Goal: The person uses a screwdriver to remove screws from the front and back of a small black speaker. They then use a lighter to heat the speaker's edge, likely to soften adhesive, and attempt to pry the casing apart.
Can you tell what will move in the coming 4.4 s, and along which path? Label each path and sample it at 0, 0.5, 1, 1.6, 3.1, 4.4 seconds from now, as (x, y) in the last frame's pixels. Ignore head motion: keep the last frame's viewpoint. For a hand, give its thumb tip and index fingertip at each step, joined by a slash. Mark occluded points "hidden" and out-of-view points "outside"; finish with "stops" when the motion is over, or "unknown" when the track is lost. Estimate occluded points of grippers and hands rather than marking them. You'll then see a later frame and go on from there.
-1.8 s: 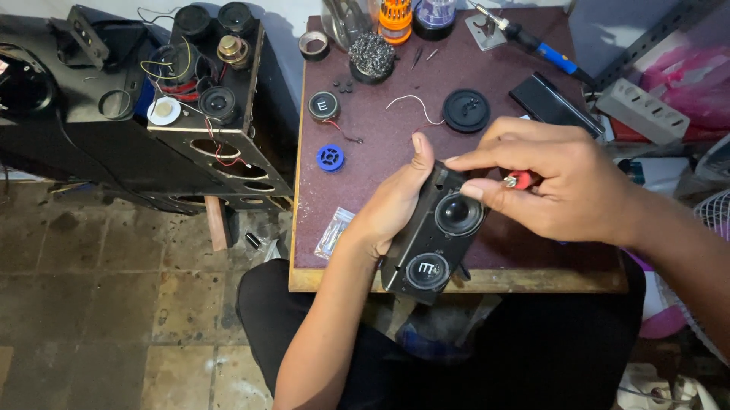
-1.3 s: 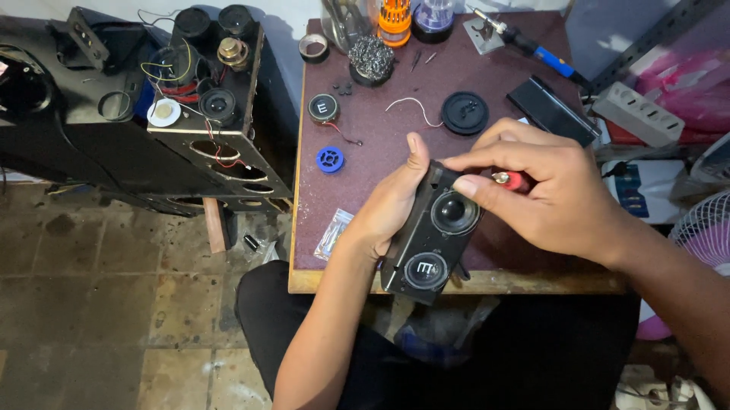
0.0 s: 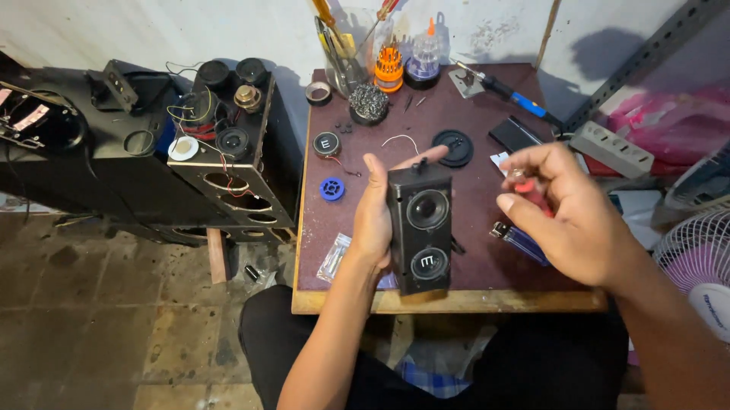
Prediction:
small black speaker: (423, 230) (421, 208) (422, 212) (423, 212) (424, 205) (422, 204)
red-handled precision screwdriver: (528, 191) (471, 252) (483, 213) (468, 204) (490, 200) (485, 197)
left hand: (366, 154)/(445, 152) (370, 165)/(411, 135) (387, 175)/(419, 145) (386, 173)/(420, 146) (400, 169)/(424, 142) (394, 166)/(421, 141)
right hand: (505, 199)/(502, 167) (418, 261)/(454, 207) (468, 212)/(472, 192) (461, 203)/(463, 191) (461, 197)/(471, 190) (459, 196)/(461, 190)

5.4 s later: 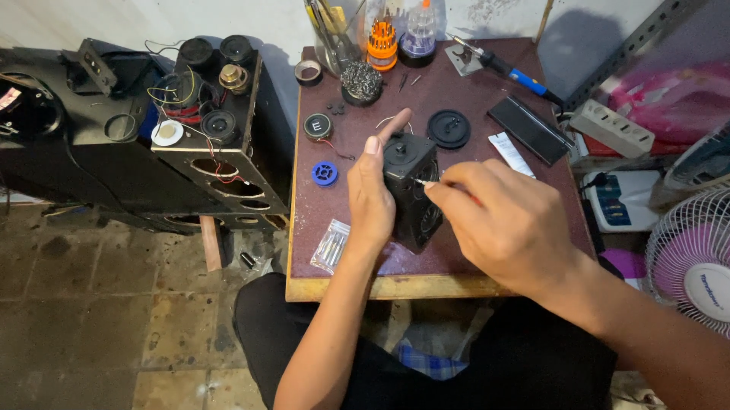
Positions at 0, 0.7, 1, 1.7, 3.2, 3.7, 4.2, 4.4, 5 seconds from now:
red-handled precision screwdriver: (447, 189) (459, 197) (466, 190) (430, 184) (463, 195) (434, 182) (504, 202) (492, 221) (471, 232)
left hand: (367, 140)/(408, 116) (371, 145)/(403, 114) (372, 145)/(402, 113) (372, 146)/(398, 113) (372, 150)/(401, 118) (351, 145)/(388, 111) (356, 136)/(416, 112) (356, 135)/(418, 112) (352, 129)/(425, 117)
right hand: (440, 185)/(433, 191) (438, 201)/(448, 187) (436, 186)/(442, 178) (448, 187)/(431, 189) (431, 192)/(437, 186) (441, 187)/(444, 191) (486, 197)/(490, 191) (459, 225)/(457, 190) (451, 243)/(449, 228)

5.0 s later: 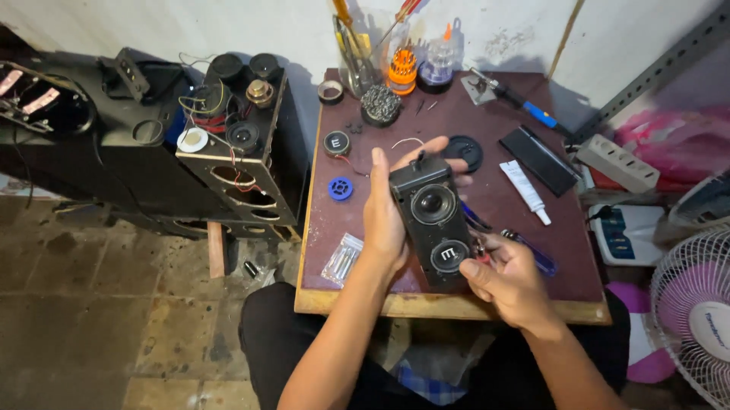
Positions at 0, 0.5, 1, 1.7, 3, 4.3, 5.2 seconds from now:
small black speaker: (435, 223) (481, 192) (484, 193) (456, 201) (447, 208) (443, 207) (439, 207)
red-handled precision screwdriver: (482, 255) (502, 241) (506, 234) (507, 219) (490, 222) (476, 214) (470, 214)
left hand: (378, 150)/(446, 143) (468, 147)/(478, 127) (470, 159)/(475, 129) (455, 249)/(458, 128) (447, 243)/(448, 175) (448, 242)/(446, 177) (440, 242)/(432, 180)
right hand: (462, 264)/(460, 250) (479, 235)/(478, 220) (484, 234)/(477, 230) (492, 224)/(475, 204) (481, 223)/(480, 219) (486, 213)/(491, 230) (486, 210)/(489, 226)

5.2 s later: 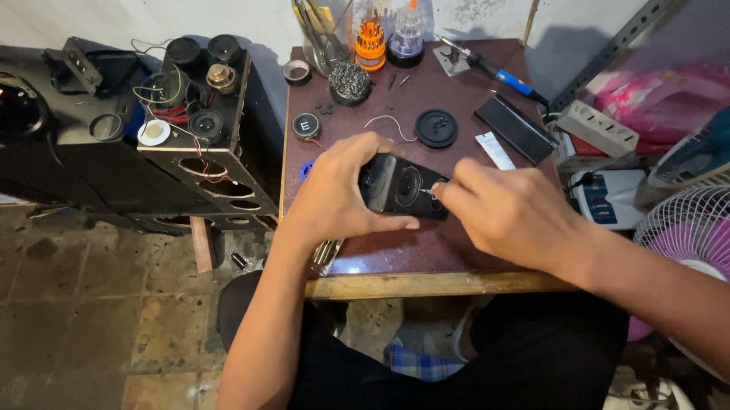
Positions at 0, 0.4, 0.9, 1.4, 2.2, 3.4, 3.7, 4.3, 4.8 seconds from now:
red-handled precision screwdriver: (435, 192) (432, 193) (433, 194) (433, 195) (432, 176) (414, 171) (419, 173) (417, 170) (407, 195)
left hand: (408, 224)/(394, 159) (416, 226)/(396, 166) (416, 228)/(398, 164) (416, 229)/(400, 162) (424, 229)/(407, 164) (424, 231)/(401, 166) (423, 232)/(398, 167) (423, 223)/(403, 159) (423, 223)/(403, 161)
right hand: (451, 187)/(455, 204) (458, 191)/(457, 208) (444, 194)/(460, 211) (445, 196)/(461, 211) (433, 179)/(434, 172) (445, 163)/(443, 179) (425, 175)/(427, 171) (424, 168)/(437, 175) (419, 191)/(424, 196)

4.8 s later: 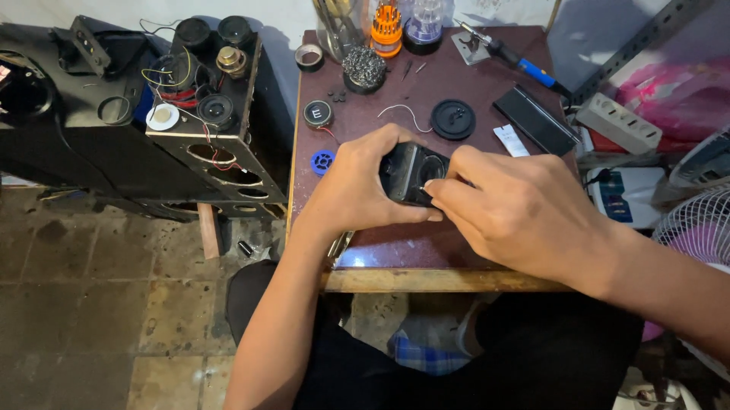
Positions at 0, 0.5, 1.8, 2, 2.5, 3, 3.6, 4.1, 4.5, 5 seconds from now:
small black speaker: (417, 178) (416, 176) (412, 178) (420, 176) (412, 163) (407, 165) (417, 165) (413, 163) stops
red-handled precision screwdriver: (427, 189) (425, 190) (514, 152) (527, 146) (490, 180) (527, 159) stops
blue-purple lighter: hidden hidden hidden (524, 219) (523, 213) (523, 209) (477, 183) (453, 188) stops
left hand: (440, 218)/(421, 153) (438, 217)/(420, 153) (432, 218)/(423, 151) (430, 215)/(419, 144) (410, 200)/(412, 99) (411, 195)/(411, 98) (437, 213)/(422, 73) (443, 216)/(420, 72) stops
right hand: (439, 186)/(443, 191) (433, 187)/(451, 197) (440, 193)/(455, 198) (488, 150)/(491, 120) (472, 187)/(478, 172) (512, 219)/(521, 199) (478, 150)/(459, 190) (453, 159)/(437, 197) stops

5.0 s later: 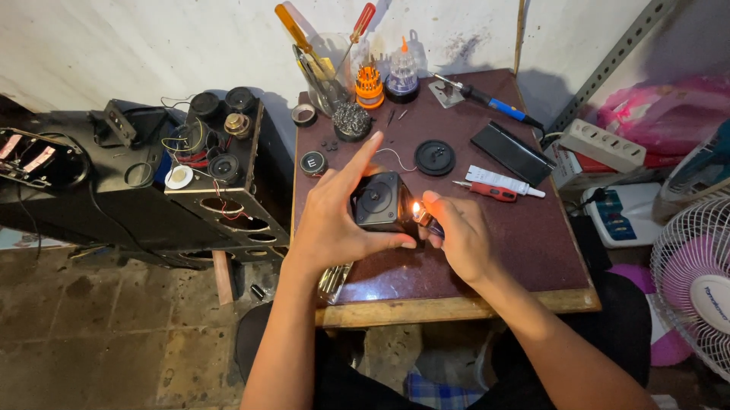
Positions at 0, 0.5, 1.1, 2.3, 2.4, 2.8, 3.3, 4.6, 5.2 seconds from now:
small black speaker: (383, 206) (385, 207) (383, 207) (387, 206) (388, 207) (387, 207) (385, 205) (387, 206) (390, 225)
blue-purple lighter: (430, 221) (427, 202) (426, 193) (433, 212) (432, 216) (429, 230) (425, 230) (437, 222) (457, 251)
left hand: (417, 248)/(378, 134) (417, 250)/(378, 132) (416, 249)/(378, 135) (416, 249)/(377, 137) (416, 250)/(377, 137) (415, 248)/(376, 137) (415, 249)/(376, 137) (412, 249)/(375, 137) (369, 262)/(348, 127)
right hand: (428, 195)/(419, 229) (423, 178)/(417, 215) (424, 168)/(418, 205) (433, 189)/(433, 216) (433, 193)/(436, 220) (431, 206)/(425, 229) (429, 204)/(432, 237) (442, 197)/(428, 234) (409, 273)/(439, 218)

